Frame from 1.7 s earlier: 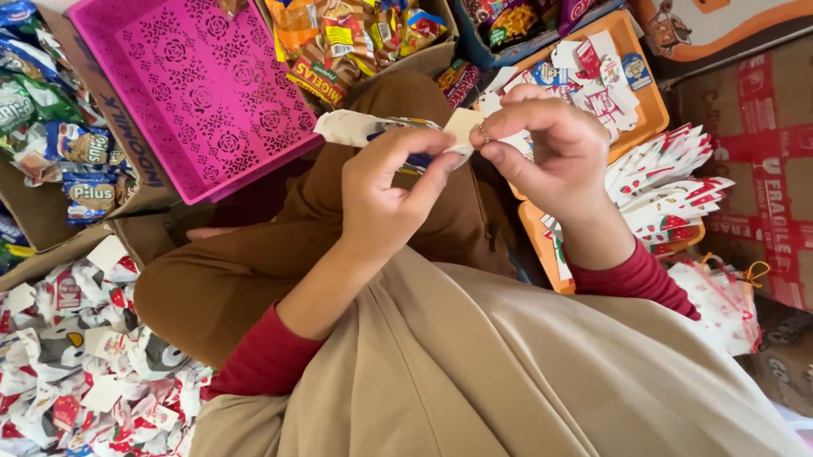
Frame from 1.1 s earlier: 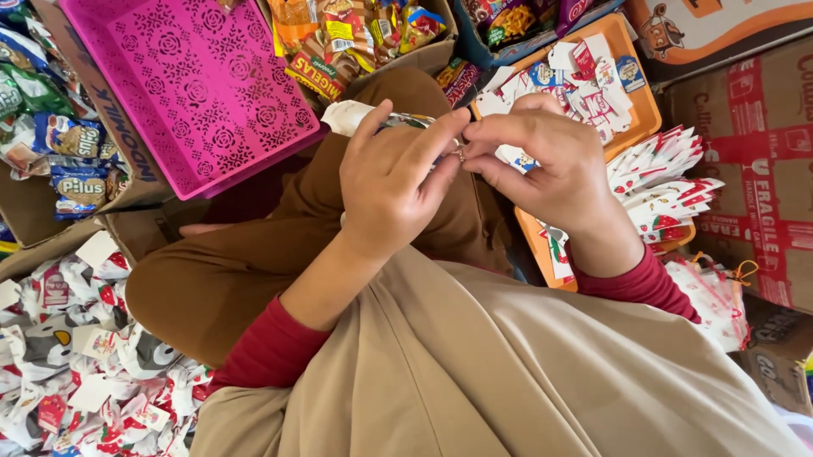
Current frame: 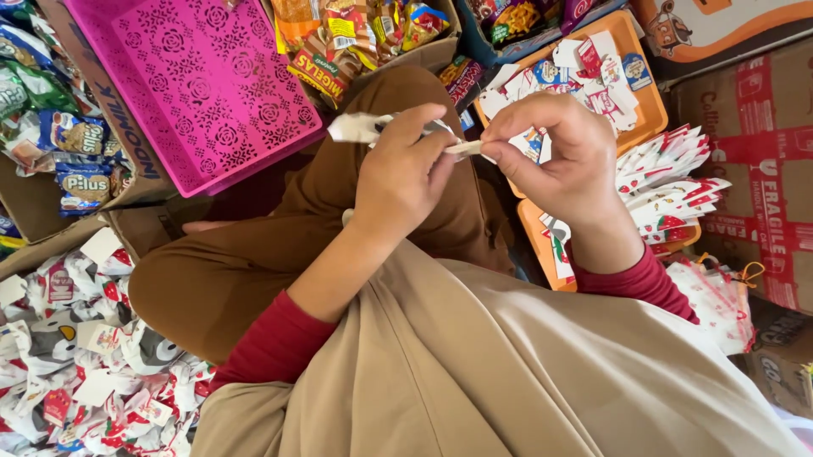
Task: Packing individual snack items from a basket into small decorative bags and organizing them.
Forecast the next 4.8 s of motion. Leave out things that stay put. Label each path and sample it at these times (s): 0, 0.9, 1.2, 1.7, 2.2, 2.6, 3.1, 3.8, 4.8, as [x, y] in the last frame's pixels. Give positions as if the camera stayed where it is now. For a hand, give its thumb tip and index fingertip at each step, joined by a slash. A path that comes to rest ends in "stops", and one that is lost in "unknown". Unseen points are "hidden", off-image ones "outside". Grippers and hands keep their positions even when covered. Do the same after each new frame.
white penguin treat bag: [387, 127] [452, 165] [443, 167] [436, 172] [432, 167] [424, 165] [446, 170] [75, 320] [159, 288]
white-backed gift tag: [441, 129] [438, 106] [441, 109] [446, 114] [451, 118] [439, 111] [444, 134] [31, 314] [87, 295]
left hand: [448, 156]/[451, 140] [438, 152]/[428, 91] [439, 139]/[434, 125] [446, 142]/[439, 135] [427, 132]/[436, 126] [367, 119]/[376, 116] [439, 204]/[422, 125] [94, 317]/[0, 351] [112, 328]/[37, 359]
right hand: [489, 147]/[512, 129] [472, 120]/[456, 110] [467, 123]/[476, 113] [454, 147]/[445, 138] [441, 136]/[446, 127] [483, 182]/[490, 177] [475, 195]/[470, 178] [419, 166]/[416, 122] [403, 163]/[401, 123]

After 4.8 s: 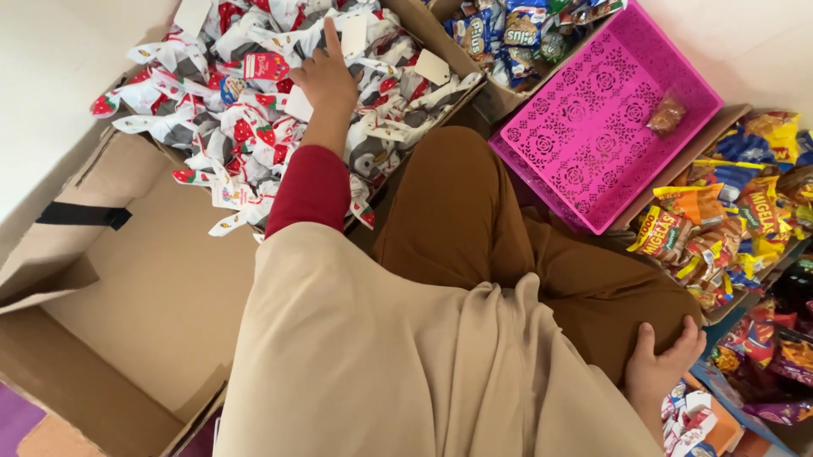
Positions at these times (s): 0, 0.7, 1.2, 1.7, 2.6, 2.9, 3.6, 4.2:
white penguin treat bag: outside outside outside outside outside outside outside [546, 323]
left hand: [357, 73]/[324, 19] [406, 84]/[357, 44] [502, 177]/[496, 144] [524, 175]/[490, 159] [491, 138]/[457, 116] [487, 143]/[455, 118] [562, 191]/[561, 184] [610, 338]/[626, 322]
right hand: [648, 329]/[688, 320] [651, 326]/[693, 317] [677, 314]/[724, 307] [728, 409]/[687, 379] outside outside outside [630, 342]/[680, 316]

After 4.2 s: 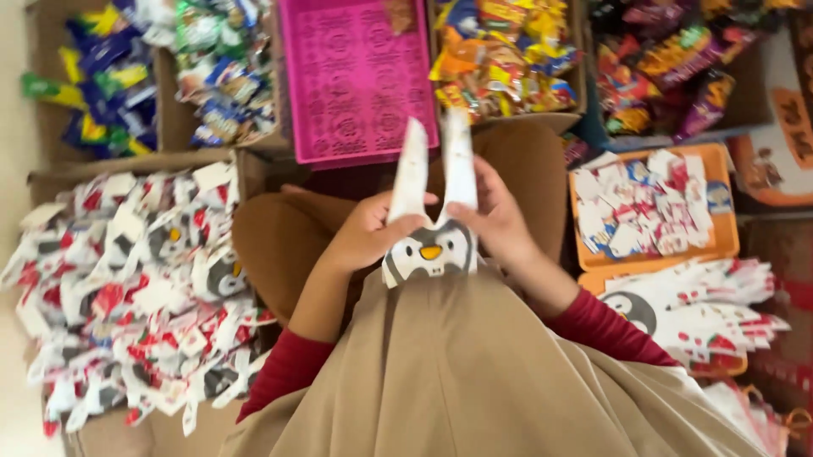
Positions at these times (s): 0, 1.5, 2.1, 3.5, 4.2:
white penguin treat bag: [431, 244] [360, 205] [385, 191] [371, 169] [389, 195]
left hand: [421, 221]/[428, 199] [398, 191]/[380, 179] [387, 186]/[383, 171] [413, 237]/[376, 202] [383, 188]/[376, 178]
right hand: [440, 209]/[463, 156] [413, 198]/[411, 175] [422, 168]/[415, 160] [420, 176]/[416, 135] [399, 193]/[407, 171]

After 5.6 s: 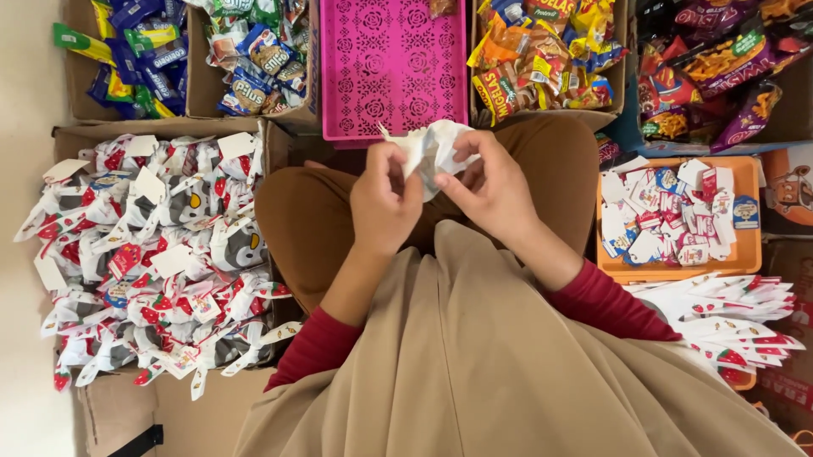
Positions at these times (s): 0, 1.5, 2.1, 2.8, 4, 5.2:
white penguin treat bag: [432, 155] [437, 148] [417, 164] [341, 88] [330, 87] [275, 199]
brown snack in clear wrapper: [442, 8] [442, 8] [442, 8] [442, 8] [414, 30] [312, 176]
left hand: [415, 174]/[402, 162] [398, 165]/[403, 165] [424, 165]/[401, 136] [304, 99]/[301, 95] [295, 96]/[292, 93] [255, 196]/[254, 201]
right hand: [438, 179]/[457, 147] [459, 178]/[456, 160] [441, 178]/[426, 165] [397, 37]/[395, 18] [396, 4]/outside [305, 192]/[279, 167]

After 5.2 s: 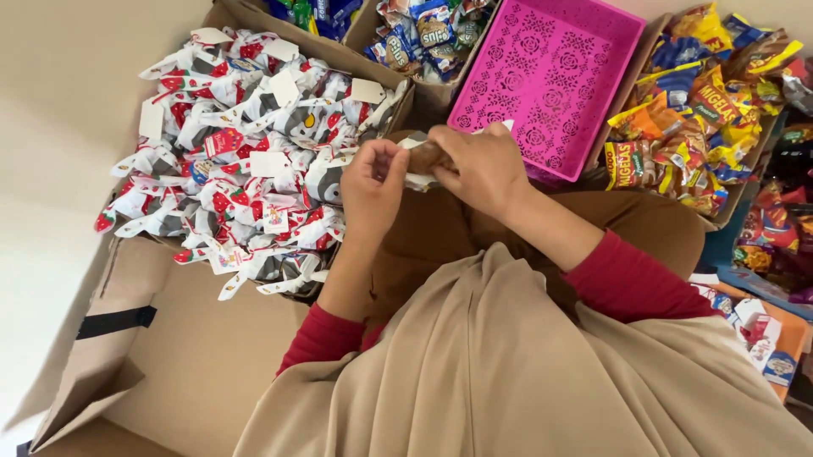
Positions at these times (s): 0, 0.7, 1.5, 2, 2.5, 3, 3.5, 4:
white penguin treat bag: [419, 165] [422, 159] [418, 123] [436, 164] [424, 191] [432, 196] [434, 134] [411, 80]
brown snack in clear wrapper: [426, 157] [424, 162] [423, 168] [427, 184] [426, 174] [424, 163] [423, 152] hidden
blue Garuda snack packet: hidden hidden [435, 52] [456, 121] [434, 186] [420, 177] [415, 129] [399, 76]
left hand: [404, 153]/[401, 157] [396, 142]/[393, 147] [380, 134]/[373, 130] [390, 157]/[387, 159] [402, 177]/[401, 180] [424, 184]/[421, 187] [371, 144]/[371, 139] outside
right hand: [438, 172]/[431, 138] [435, 144]/[425, 153] [437, 59]/[441, 53] [464, 125]/[458, 99] [450, 185]/[438, 167] [429, 182]/[424, 165] [527, 103]/[471, 95] [443, 68]/[402, 61]

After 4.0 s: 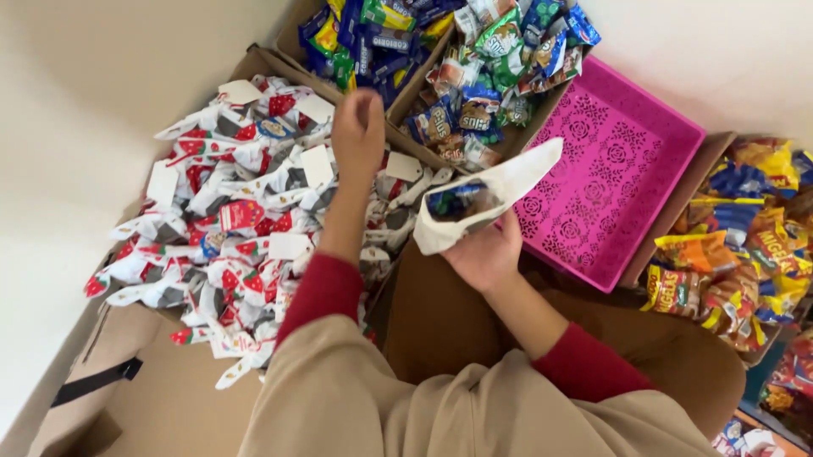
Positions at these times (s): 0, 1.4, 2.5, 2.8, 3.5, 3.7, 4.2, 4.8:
white penguin treat bag: [467, 206] [471, 277] [495, 380] [620, 433] outside outside outside outside
blue Garuda snack packet: [455, 199] hidden hidden [619, 409] outside outside hidden hidden
green and yellow snack packet: [348, 79] [487, 283] hidden hidden hidden hidden hidden hidden
left hand: [378, 104]/[377, 99] [471, 295]/[481, 269] [514, 383]/[530, 349] [624, 379]/[625, 358] outside outside outside outside
right hand: [504, 202]/[460, 184] [494, 273]/[464, 261] [486, 406]/[515, 322] outside/[658, 413] outside outside outside outside

